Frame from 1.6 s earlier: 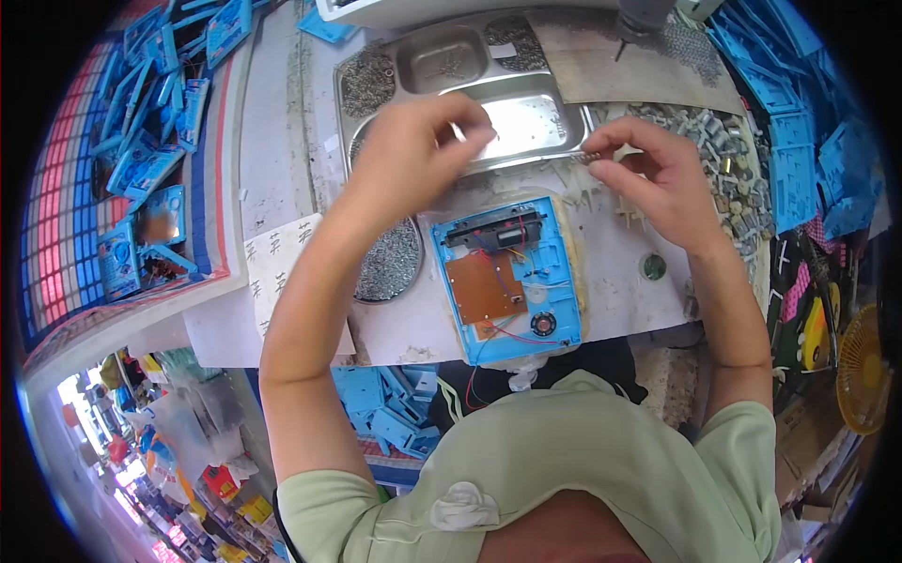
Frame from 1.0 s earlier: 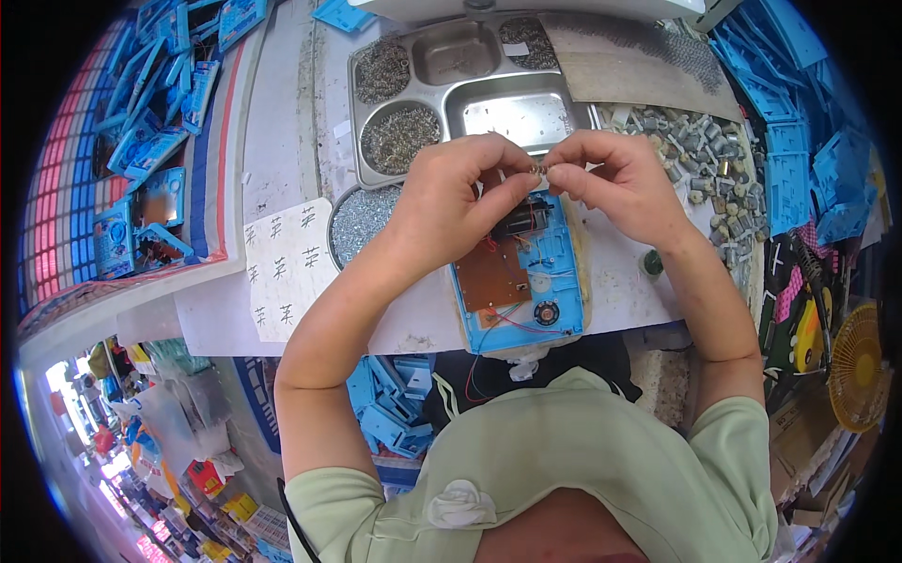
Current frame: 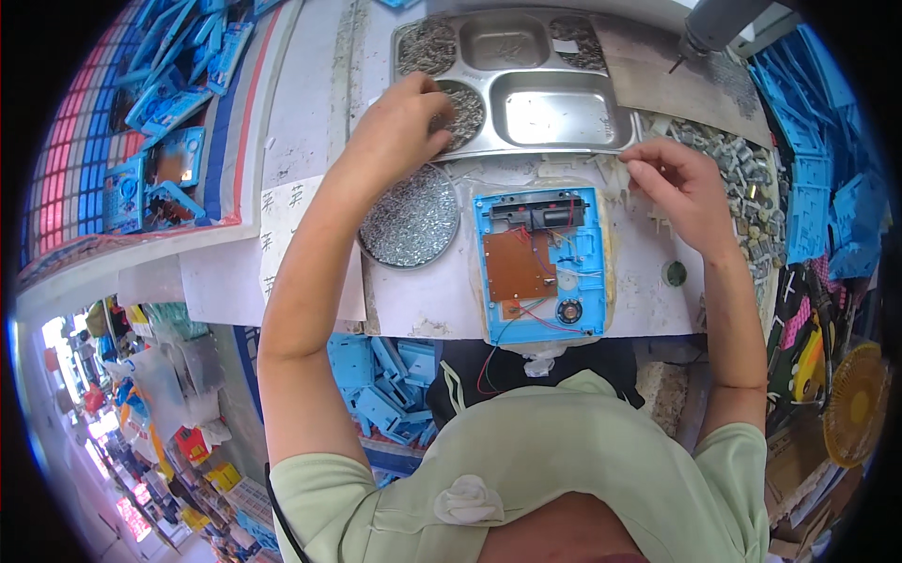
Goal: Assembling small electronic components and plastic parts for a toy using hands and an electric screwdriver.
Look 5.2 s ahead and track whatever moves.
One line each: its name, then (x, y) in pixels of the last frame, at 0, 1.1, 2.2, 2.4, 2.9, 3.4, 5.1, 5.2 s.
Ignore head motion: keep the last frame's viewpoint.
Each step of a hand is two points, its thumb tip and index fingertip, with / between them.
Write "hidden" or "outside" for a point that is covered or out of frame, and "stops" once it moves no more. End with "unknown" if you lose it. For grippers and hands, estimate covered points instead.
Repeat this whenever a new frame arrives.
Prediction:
small metal coil spring: (622, 158) (650, 151) (601, 103) hidden hidden hidden (592, 94) (593, 106)
tangled bunch of metal springs: hidden hidden (510, 98) (531, 97) (522, 88) (539, 91) (517, 106) (518, 108)
left hand: (441, 130)/(444, 112) (505, 98)/(509, 89) (505, 101)/(501, 92) (523, 103)/(520, 90) (517, 74)/(516, 117) (541, 96)/(526, 116) (519, 110)/(513, 139) (514, 102)/(506, 137)
right hand: (635, 166)/(627, 157) (661, 157)/(659, 148) (608, 109)/(609, 107) (559, 92)/(558, 53) (558, 103)/(559, 84) (547, 80)/(565, 123) (555, 105)/(555, 116) (556, 110)/(557, 107)

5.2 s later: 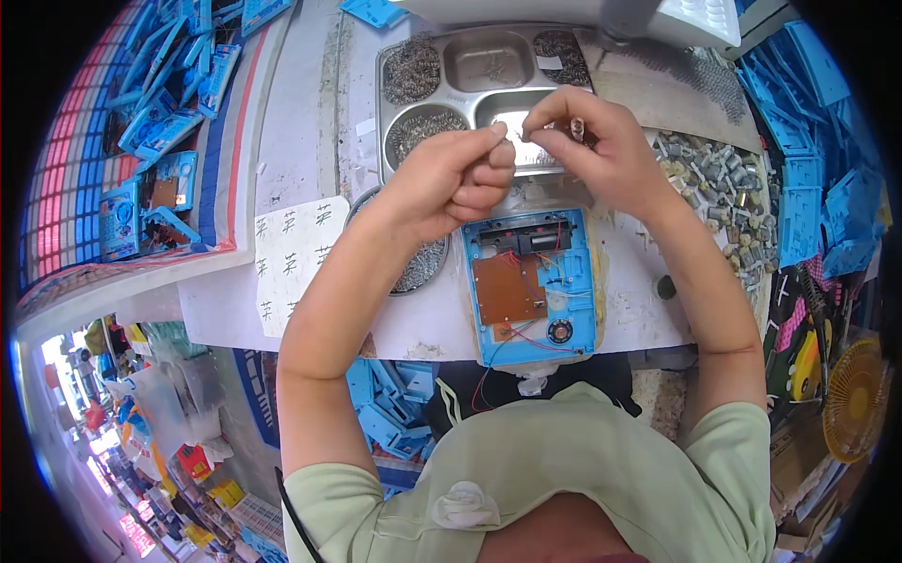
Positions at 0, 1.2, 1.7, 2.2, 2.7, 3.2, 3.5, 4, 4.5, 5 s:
tangled bunch of metal springs: (503, 134) (549, 127) (541, 148) (497, 161) (494, 136) (489, 168) (487, 161) (490, 149) (501, 128) (501, 147)
left hand: (499, 127)/(491, 164) (539, 132)/(543, 127) (536, 159)/(535, 155) (503, 141)/(512, 156) (493, 137)/(493, 152) (492, 142)/(506, 167) (493, 138)/(502, 165) (504, 154)/(501, 162) (487, 152)/(501, 141) (488, 148)/(493, 159)
right hand: (540, 135)/(542, 130) (557, 81)/(524, 81) (546, 115)/(536, 137) (529, 132)/(529, 116) (525, 125)/(521, 115) (522, 143)/(524, 144) (545, 136)/(542, 127) (508, 134)/(515, 145) (517, 127)/(522, 139) (504, 135)/(519, 161)

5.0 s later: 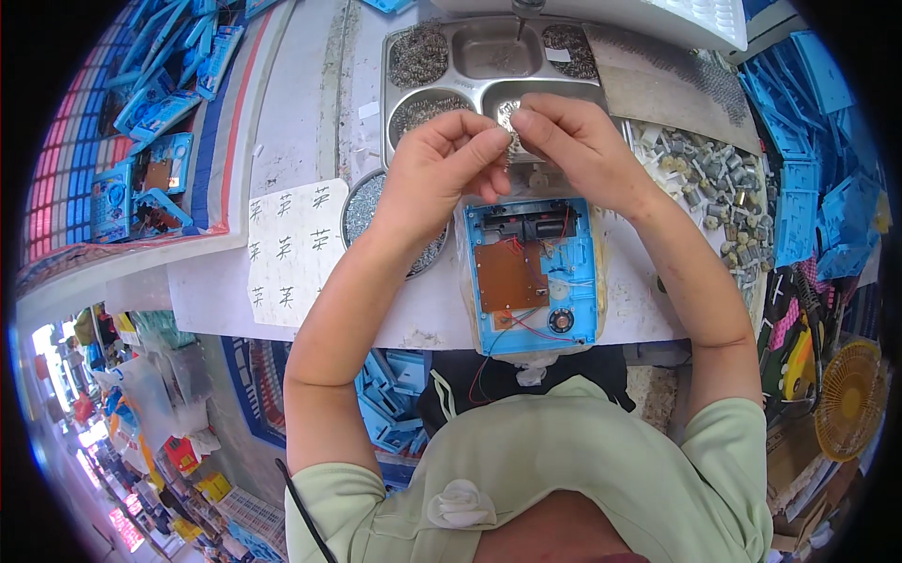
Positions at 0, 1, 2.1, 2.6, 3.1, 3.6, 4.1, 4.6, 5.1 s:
left hand: (499, 131)/(503, 143) (514, 138)/(526, 158) (491, 115)/(510, 139) (498, 114)/(508, 130) (504, 115)/(510, 134) (501, 112)/(508, 132) (500, 117)/(507, 136) (507, 118)/(513, 137) (508, 117)/(512, 141)
right hand: (517, 118)/(528, 146) (528, 136)/(528, 148) (532, 126)/(530, 112) (529, 118)/(532, 114) (536, 120)/(536, 106) (525, 106)/(529, 112) (529, 108)/(533, 98) (532, 109)/(534, 110) (515, 88)/(550, 127)

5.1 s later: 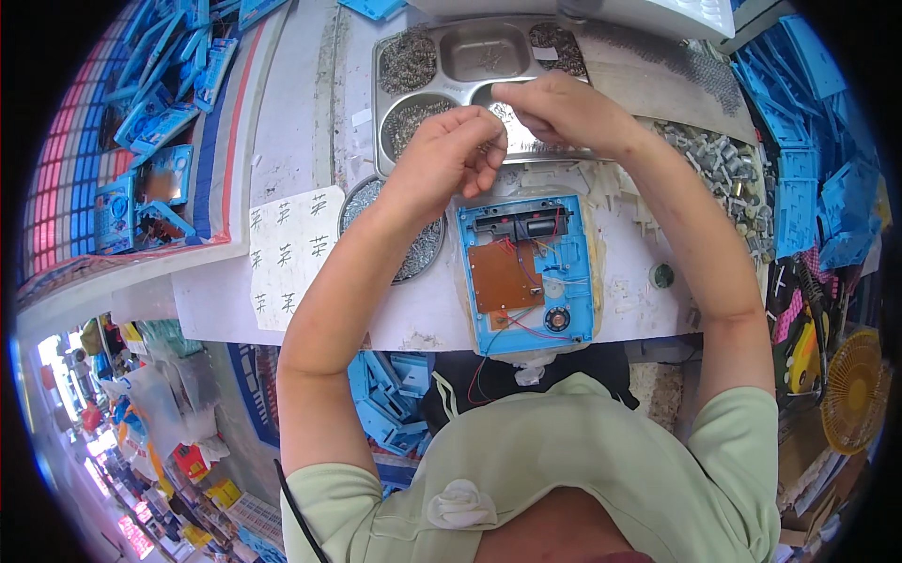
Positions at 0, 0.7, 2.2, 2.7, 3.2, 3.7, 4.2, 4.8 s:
tangled bunch of metal springs: (495, 137) (503, 106) (494, 126) (502, 117) (507, 116) (527, 124) (525, 117) (540, 105)
left hand: (496, 118)/(501, 141) (496, 105)/(502, 124) (487, 114)/(491, 147) (488, 105)/(504, 115) (499, 116)/(497, 102) (517, 129)/(519, 115) (519, 100)/(503, 110) (534, 100)/(521, 104)
right hand: (503, 89)/(539, 126) (513, 85)/(524, 133) (515, 129)/(515, 116) (516, 115)/(501, 112) (530, 101)/(523, 82) (573, 106)/(569, 102) (537, 124)/(541, 110) (547, 120)/(548, 112)

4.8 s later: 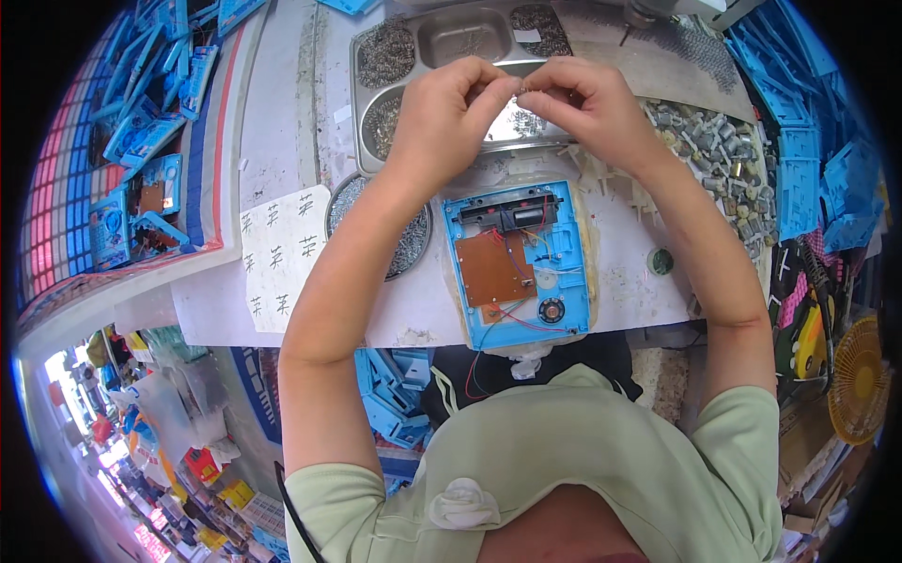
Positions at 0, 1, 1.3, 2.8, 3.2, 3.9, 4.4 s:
tangled bunch of metal springs: (520, 89) (513, 95) (519, 92) (518, 103) (510, 98) (503, 108) (510, 119)
left hand: (513, 84)/(501, 90) (515, 79)/(490, 89) (510, 89)/(475, 103) (510, 101)/(515, 111) (516, 105)/(513, 114) (495, 100)/(497, 115) (498, 108)/(503, 122)

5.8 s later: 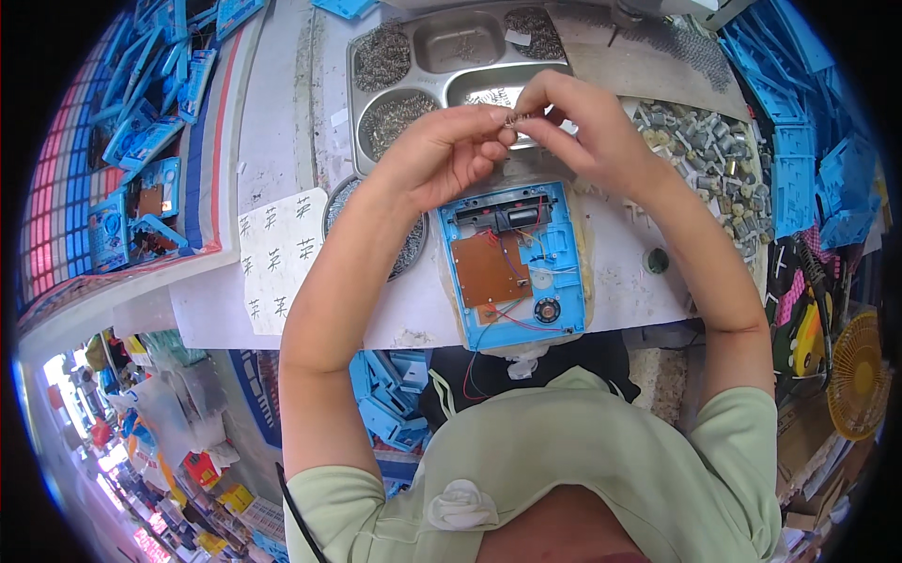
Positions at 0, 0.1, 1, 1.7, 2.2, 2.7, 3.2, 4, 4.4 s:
tangled bunch of metal springs: (517, 120) (515, 126) (507, 130) (496, 113) (516, 121) (521, 107) (516, 124) (517, 109) (533, 109)
left hand: (499, 113)/(511, 118) (503, 119)/(517, 125) (496, 116)/(504, 136) (516, 116)/(510, 120) (505, 111)/(516, 125) (519, 115)/(520, 110) (494, 95)/(518, 139) (517, 85)/(493, 132) (531, 109)/(512, 105)
right hand: (527, 121)/(531, 114) (534, 131)/(534, 117) (538, 130)/(532, 119) (518, 102)/(538, 134) (545, 110)/(536, 90) (527, 94)/(535, 119) (534, 110)/(542, 112) (541, 111)/(545, 98) (541, 92)/(552, 104)

